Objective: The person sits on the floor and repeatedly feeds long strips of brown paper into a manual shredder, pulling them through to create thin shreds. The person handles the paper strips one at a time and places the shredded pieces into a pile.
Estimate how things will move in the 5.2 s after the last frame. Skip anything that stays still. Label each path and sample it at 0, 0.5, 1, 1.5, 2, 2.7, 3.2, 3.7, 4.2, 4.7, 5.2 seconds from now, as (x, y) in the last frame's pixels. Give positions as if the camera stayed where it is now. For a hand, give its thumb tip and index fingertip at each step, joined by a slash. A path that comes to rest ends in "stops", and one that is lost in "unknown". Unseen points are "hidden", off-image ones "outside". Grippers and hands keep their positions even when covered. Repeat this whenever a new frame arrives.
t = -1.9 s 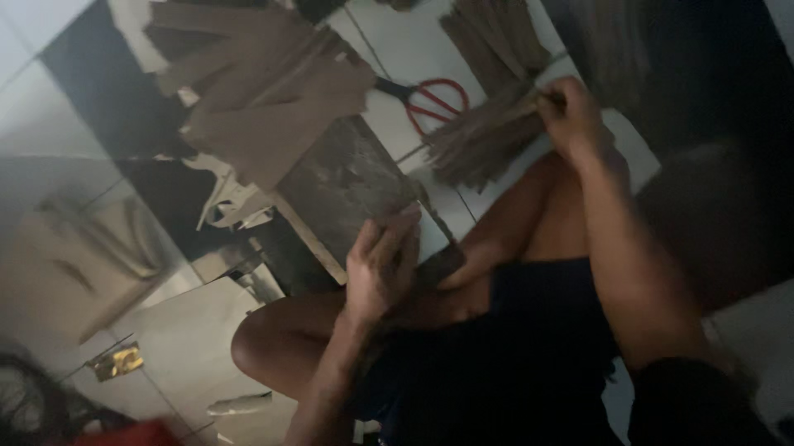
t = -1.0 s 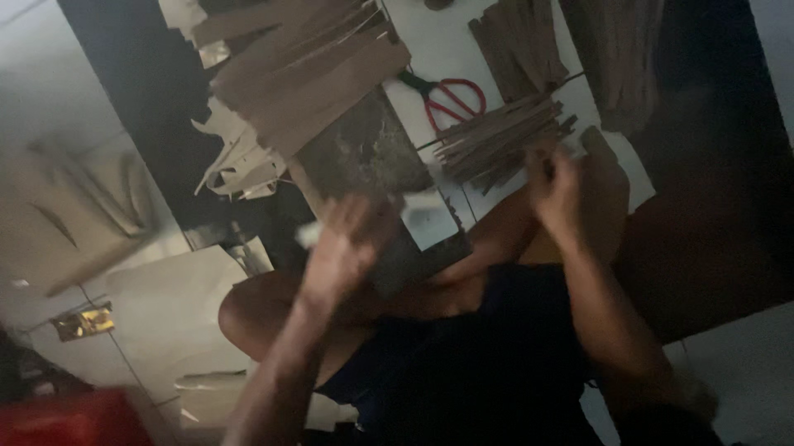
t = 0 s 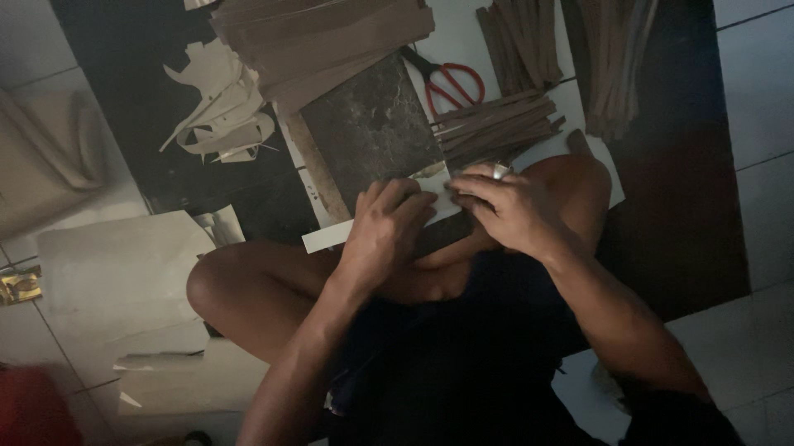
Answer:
brown strip with pale underside: (376, 223) (376, 223) (385, 225) (397, 227) (413, 214) (434, 210) (446, 206) (451, 193) (530, 157) (379, 207) (368, 219)
left hand: (428, 215)/(434, 196) (426, 215)/(439, 197) (420, 226)/(437, 197) (428, 227)/(437, 197) (423, 226)/(437, 197) (427, 233)/(439, 200) (425, 229)/(439, 208) (433, 221)/(447, 198) (443, 222)/(447, 201) (400, 225)/(419, 187) (413, 219)/(427, 194)
right hand: (463, 201)/(452, 183) (466, 202)/(451, 191) (468, 193)/(455, 176) (457, 172)/(450, 182) (459, 162)/(459, 171) (461, 150)/(465, 161) (466, 144)/(467, 153) (469, 146)/(469, 149) (633, 118)/(620, 125) (458, 217)/(460, 198) (453, 205)/(442, 188)

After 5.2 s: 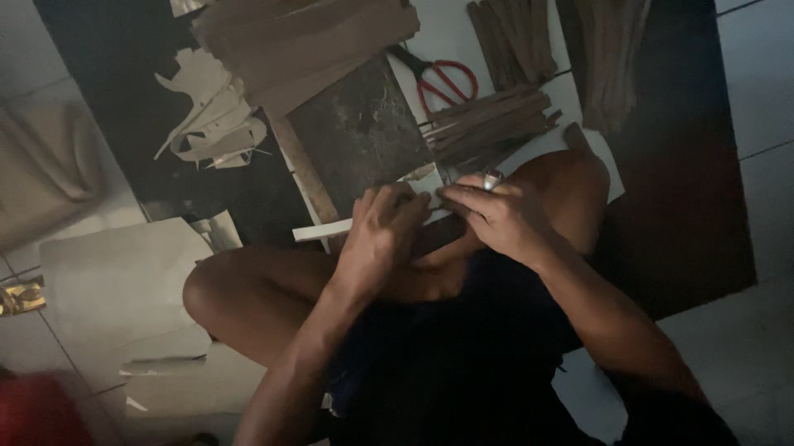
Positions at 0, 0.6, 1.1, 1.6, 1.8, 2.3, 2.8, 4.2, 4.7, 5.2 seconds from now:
brown strip with pale underside: (370, 222) (375, 224) (381, 234) (392, 232) (393, 230) (410, 221) (428, 212) (437, 206) (452, 183) (493, 126)
left hand: (415, 221)/(428, 195) (413, 233)/(430, 205) (422, 237)/(431, 197) (415, 231)/(433, 198) (419, 238)/(432, 199) (420, 231)/(432, 200) (424, 230)/(435, 199) (429, 232)/(439, 212) (433, 238)/(450, 217) (427, 239)/(435, 222)
right hand: (455, 204)/(443, 189) (467, 203)/(454, 192) (445, 184)/(445, 188) (450, 182)/(442, 192) (448, 175)/(442, 188) (449, 171)/(447, 184) (446, 159)/(444, 167) (445, 159)/(444, 169) (510, 127)/(506, 130) (541, 120)/(542, 114)

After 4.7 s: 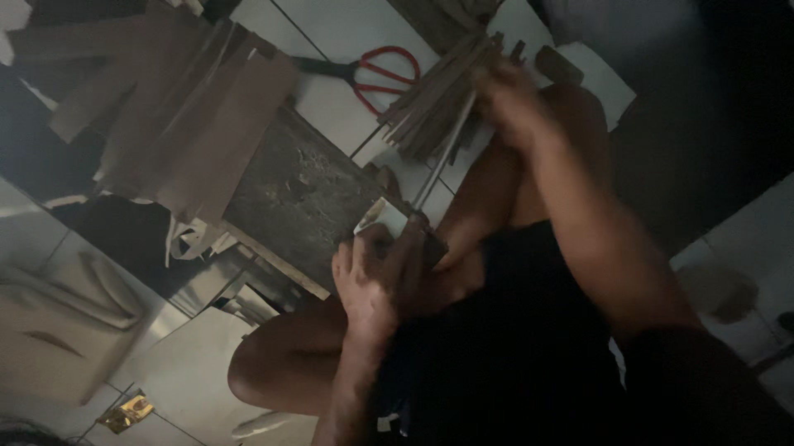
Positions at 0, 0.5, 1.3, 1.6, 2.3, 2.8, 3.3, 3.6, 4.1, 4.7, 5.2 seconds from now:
brown strip with pale underside: (444, 155) (459, 80) (468, 70) (461, 85) hidden hidden hidden hidden hidden hidden hidden
brown strip with pale underside: hidden hidden (245, 118) (347, 221) (347, 252) (352, 251) (358, 251) (363, 242) (381, 211) (399, 196) (412, 184)
left hand: (411, 242)/(416, 219) (406, 246)/(405, 227) (269, 182)/(258, 126) (348, 249)/(361, 210) (384, 231)/(378, 206) (384, 246)/(387, 217) (380, 234)/(379, 209) (376, 241)/(376, 213) (375, 237)/(375, 208) (383, 241)/(381, 209) (385, 239)/(385, 213)
right hand: (480, 71)/(480, 73) (509, 48)/(510, 39) (527, 42)/(526, 38) (509, 78)/(506, 66) (415, 198)/(395, 192) (421, 218)/(407, 199) (388, 180)/(396, 184) (390, 171)/(395, 176) (391, 154)/(400, 160) (405, 135)/(416, 142) (419, 128)/(431, 136)

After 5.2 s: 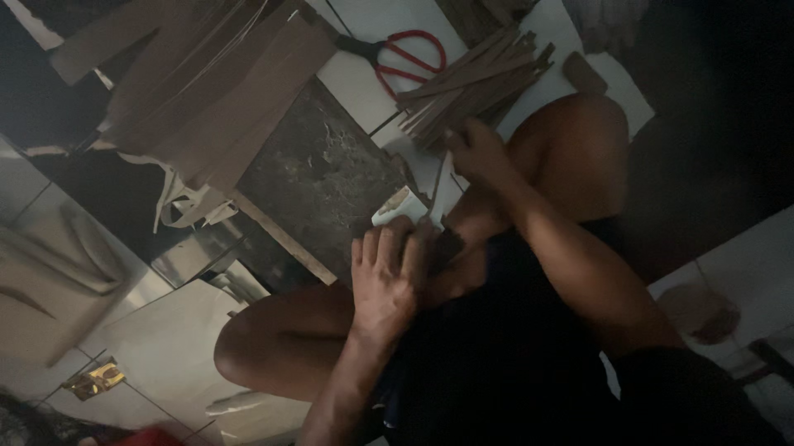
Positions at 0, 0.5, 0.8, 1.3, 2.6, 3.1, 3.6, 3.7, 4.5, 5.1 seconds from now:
brown strip with pale underside: (440, 190) (453, 173) (500, 182) (347, 252) (367, 263) (380, 250) (392, 244) (393, 244) (417, 226) (432, 213)
left hand: (418, 246)/(424, 219) (426, 247)/(425, 229) (422, 241)/(428, 224) (389, 253)/(391, 218) (399, 242)/(404, 215) (397, 257)/(406, 224) (394, 257)/(406, 226) (395, 254)/(406, 225) (403, 255)/(405, 223) (403, 246)/(408, 225)
right hand: (446, 132)/(456, 141) (478, 104)/(492, 97) (574, 187)/(599, 159) (442, 228)/(431, 209) (427, 197)/(425, 188) (427, 182)/(428, 188) (431, 175)/(434, 182) (431, 173)/(434, 181) (427, 154)/(437, 159) (426, 143)/(437, 146)

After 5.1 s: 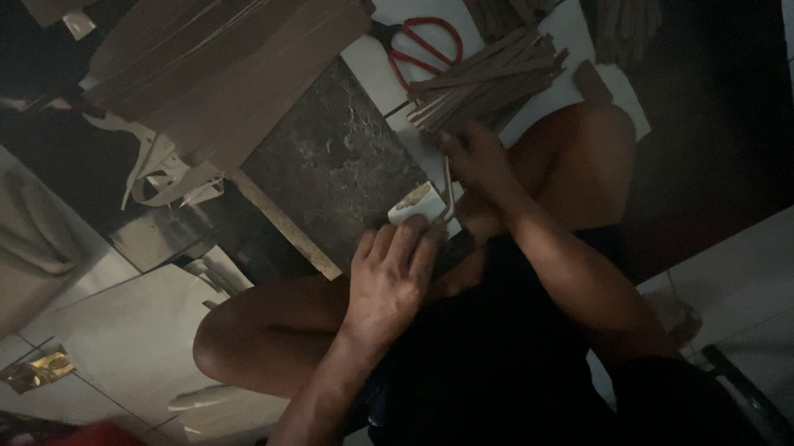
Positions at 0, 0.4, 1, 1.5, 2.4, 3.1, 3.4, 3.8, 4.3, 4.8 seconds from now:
brown strip with pale underside: (448, 208) (450, 194) (487, 124) (496, 101) hidden hidden hidden hidden hidden hidden
brown strip with pale underside: hidden hidden hidden (287, 104) (379, 267) (379, 269) (393, 262) (401, 250) (432, 227) (444, 211)
left hand: (427, 243)/(436, 222) (429, 245)/(442, 223) (435, 247)/(446, 225) (310, 155)/(310, 95) (429, 258)/(432, 234) (411, 258)/(432, 235) (427, 255)/(442, 229) (426, 259)/(439, 236) (427, 255)/(440, 232) (427, 252)/(445, 225)
right hand: (441, 134)/(447, 138) (444, 132)/(453, 139) (548, 68)/(548, 60) (553, 85)/(560, 73) (464, 224)/(447, 210) (470, 221)/(458, 207) (447, 194)/(446, 197) (455, 182)/(450, 191) (456, 160)/(456, 165) (461, 141)/(461, 149)

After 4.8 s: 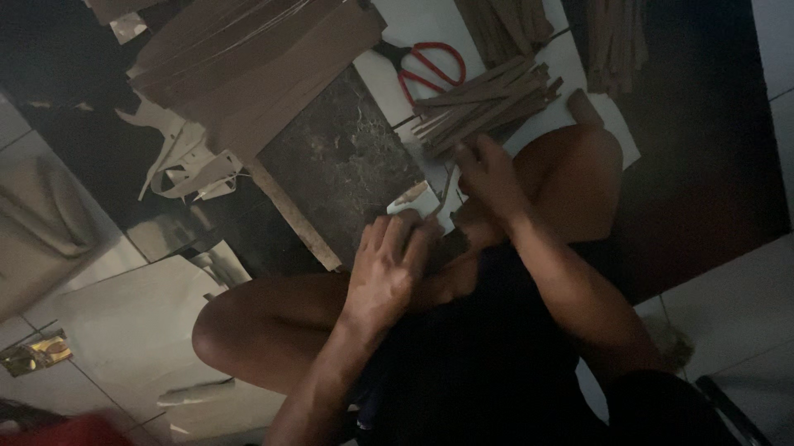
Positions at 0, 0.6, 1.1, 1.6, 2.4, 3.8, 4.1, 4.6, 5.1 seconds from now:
brown strip with pale underside: (437, 211) (450, 190) (508, 159) (393, 225) (361, 259) (397, 249) (407, 244) (425, 235) (438, 226)
left hand: (417, 245)/(435, 219) (422, 243)/(438, 219) (422, 250)/(441, 215) (396, 242)/(414, 204) (409, 244)/(412, 224) (416, 257)/(427, 225) (411, 252)/(427, 225) stops
right hand: (456, 147)/(457, 156) (467, 136)/(470, 140) (593, 96)/(586, 98) (444, 277)/(439, 260) (441, 225)/(426, 213) (444, 188)/(443, 195) (446, 184)/(444, 188) (445, 172)/(451, 183) (447, 163)/(451, 169)

